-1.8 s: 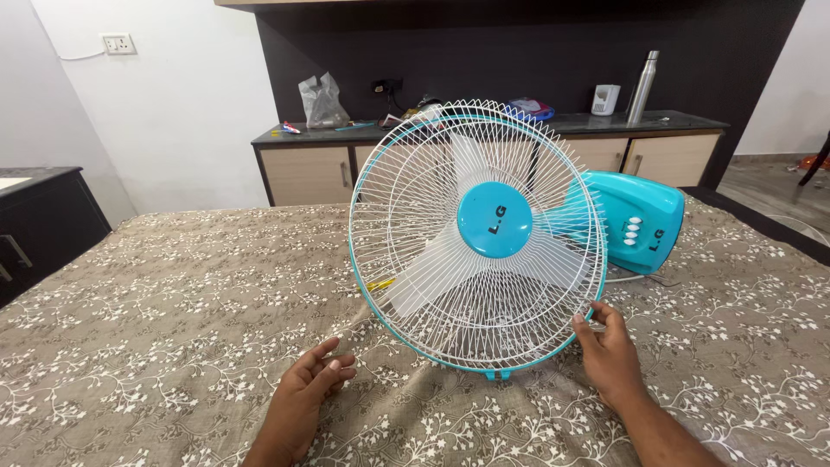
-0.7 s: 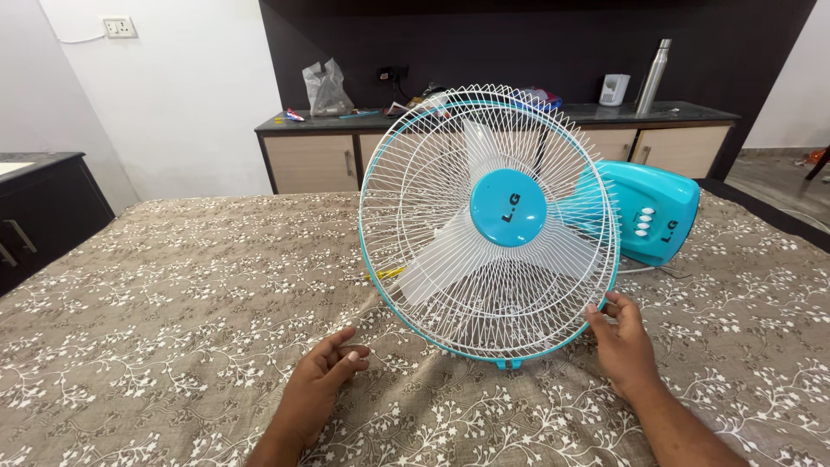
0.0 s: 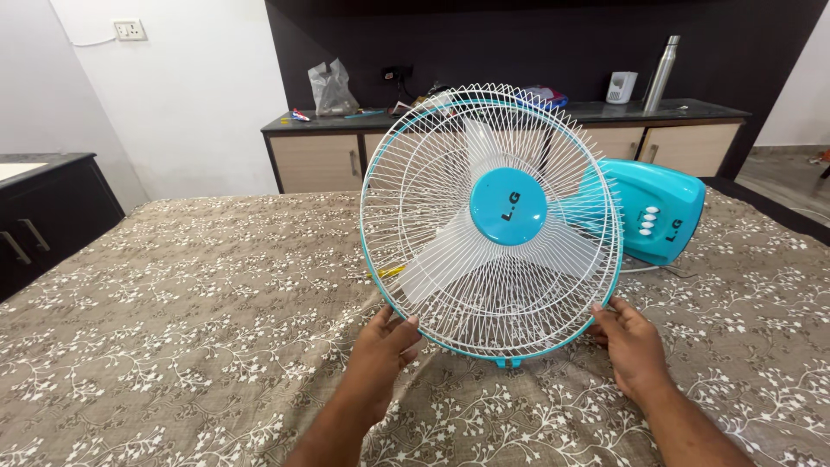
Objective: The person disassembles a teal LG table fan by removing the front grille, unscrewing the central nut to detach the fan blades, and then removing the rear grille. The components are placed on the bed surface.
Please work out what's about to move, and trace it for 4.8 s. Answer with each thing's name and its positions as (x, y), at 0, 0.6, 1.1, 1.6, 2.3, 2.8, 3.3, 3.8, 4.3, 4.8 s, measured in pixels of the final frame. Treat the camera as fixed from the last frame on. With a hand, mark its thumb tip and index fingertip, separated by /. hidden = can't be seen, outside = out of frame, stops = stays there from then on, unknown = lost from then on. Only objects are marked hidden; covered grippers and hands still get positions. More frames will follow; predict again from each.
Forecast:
white wire front grille with teal cap: (504, 213) (497, 216) (497, 213) (495, 218) (475, 212) (385, 227) (171, 272) (160, 316) (169, 317) (169, 317)
left hand: (413, 320)/(404, 304) (415, 317)/(388, 308) (411, 314)/(387, 301) (424, 319)/(362, 275) (426, 314)/(374, 269) (231, 309)/(267, 335) (11, 454)/(94, 443) (71, 430)/(104, 429) (196, 345)/(164, 353) (416, 307)/(394, 296)
right hand: (596, 309)/(596, 298) (586, 317)/(595, 308) (579, 313)/(590, 305) (563, 314)/(621, 278) (580, 295)/(595, 277) (513, 316)/(534, 265) (404, 414)/(403, 341) (451, 387)/(448, 346) (509, 361)/(509, 341) (512, 373)/(516, 357)

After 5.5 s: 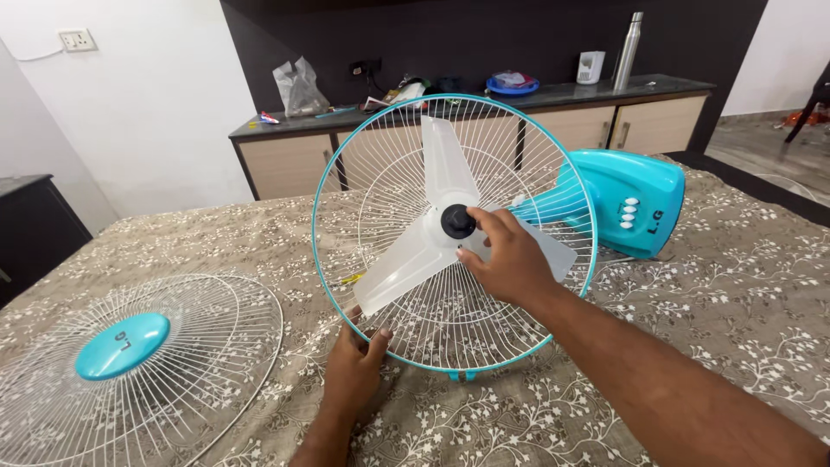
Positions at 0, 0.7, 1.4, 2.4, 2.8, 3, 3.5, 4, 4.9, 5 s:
left hand: (386, 331)/(362, 310) (380, 335)/(363, 309) (441, 308)/(401, 257) (373, 292)/(394, 266) (397, 308)/(402, 287) (403, 314)/(406, 293) (404, 324)/(411, 295) (404, 331)/(411, 296) stops
right hand: (461, 255)/(471, 213) (444, 234)/(470, 220) (445, 229)/(477, 223) (451, 239)/(464, 217) (451, 234)/(471, 213) (445, 233)/(469, 215) (452, 234)/(462, 196) (444, 234)/(471, 204) (452, 245)/(450, 207) (447, 233)/(448, 206)

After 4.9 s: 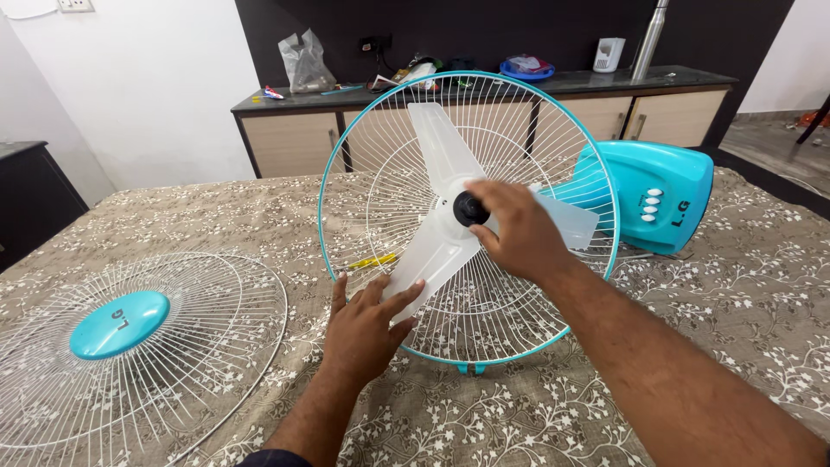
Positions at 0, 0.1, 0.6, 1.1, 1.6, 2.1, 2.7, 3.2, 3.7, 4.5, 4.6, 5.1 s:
black blade cap nut: (471, 208) (469, 206) (471, 204) (471, 207) (473, 207) (470, 221) (553, 233) hidden hidden hidden hidden (515, 209)
left hand: (415, 321)/(421, 285) (415, 321)/(423, 284) (414, 321)/(422, 283) (415, 322)/(421, 285) (417, 321)/(423, 283) (418, 319)/(423, 285) (410, 315)/(398, 257) (411, 315)/(399, 261) (409, 311)/(391, 268) (408, 308)/(380, 267) stops
right hand: (472, 232)/(473, 191) (467, 219)/(469, 190) (471, 229)/(480, 207) (471, 244)/(484, 200) (471, 240)/(485, 215) (458, 242)/(472, 209) (524, 227)/(545, 233) (474, 211)/(505, 196) (473, 212)/(505, 203) (477, 207)/(510, 199) (477, 205)/(512, 195) (463, 225)/(500, 201)

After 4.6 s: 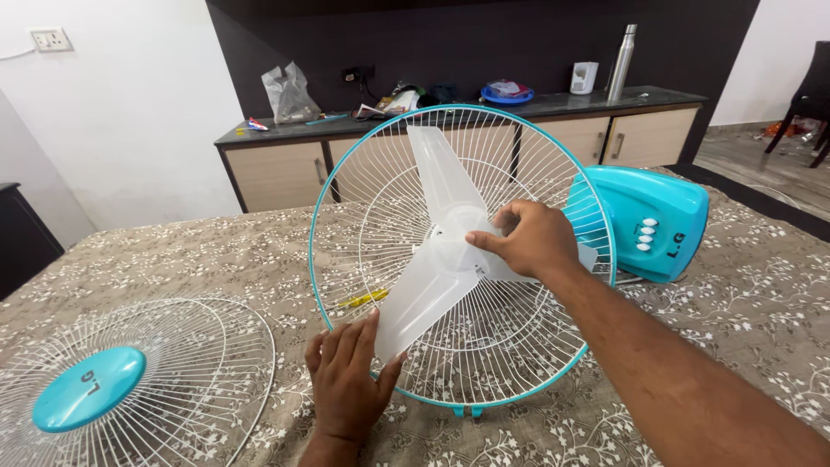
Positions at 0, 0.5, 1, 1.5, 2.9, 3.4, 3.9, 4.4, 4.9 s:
translucent three-blade fan propeller: (462, 241) (446, 254) (397, 233) outside outside outside stops
black blade cap nut: hidden (507, 248) (508, 244) (308, 456) (293, 451) stops
teal table fan body with rear grille: (525, 230) (525, 230) (525, 230) (525, 230) (525, 230) (525, 230) (525, 230) (525, 230) (514, 242)
left hand: (401, 352)/(370, 312) (418, 376)/(375, 316) (372, 377)/(312, 308) outside outside (188, 444)/(152, 423) (327, 372)/(324, 345) (342, 354)/(337, 336) (339, 332)/(336, 330)
right hand: (468, 242)/(501, 230) (455, 266)/(491, 239) (458, 231)/(502, 194) outside/(302, 449) outside/(289, 417) (314, 461)/(307, 421) (444, 424)/(444, 390) (457, 439)/(470, 414) (456, 442)/(479, 426)

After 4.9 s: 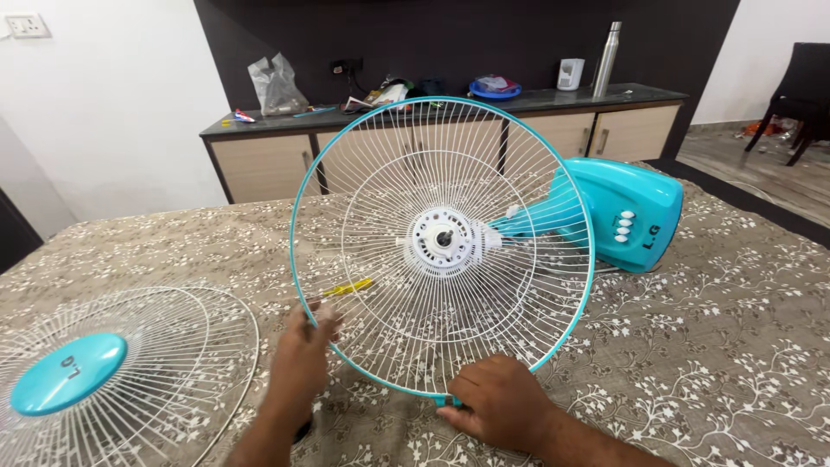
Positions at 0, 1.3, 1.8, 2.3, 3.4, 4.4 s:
left hand: (328, 316)/(325, 315) (361, 358)/(324, 326) stops
right hand: (441, 418)/(464, 403) (446, 262)/(458, 220) (446, 259)/(456, 222) (447, 267)/(449, 227) (438, 265)/(450, 225) (424, 261)/(459, 241)

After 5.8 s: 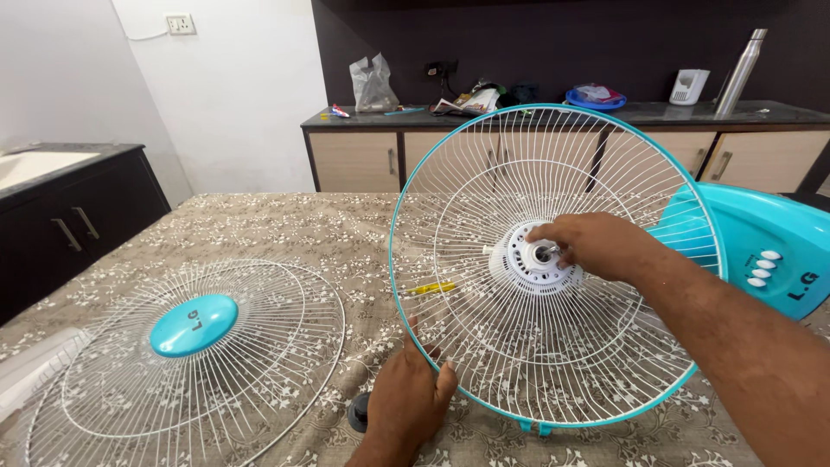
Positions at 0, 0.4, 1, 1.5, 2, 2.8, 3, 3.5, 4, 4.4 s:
right hand: (565, 252)/(531, 239) (563, 263)/(530, 234) (561, 255)/(529, 235) (561, 258)/(527, 233) (541, 274)/(530, 228) (525, 271)/(555, 242) (523, 269)/(555, 241) (523, 266)/(552, 240) (526, 269)/(543, 236) (531, 275)/(536, 236)

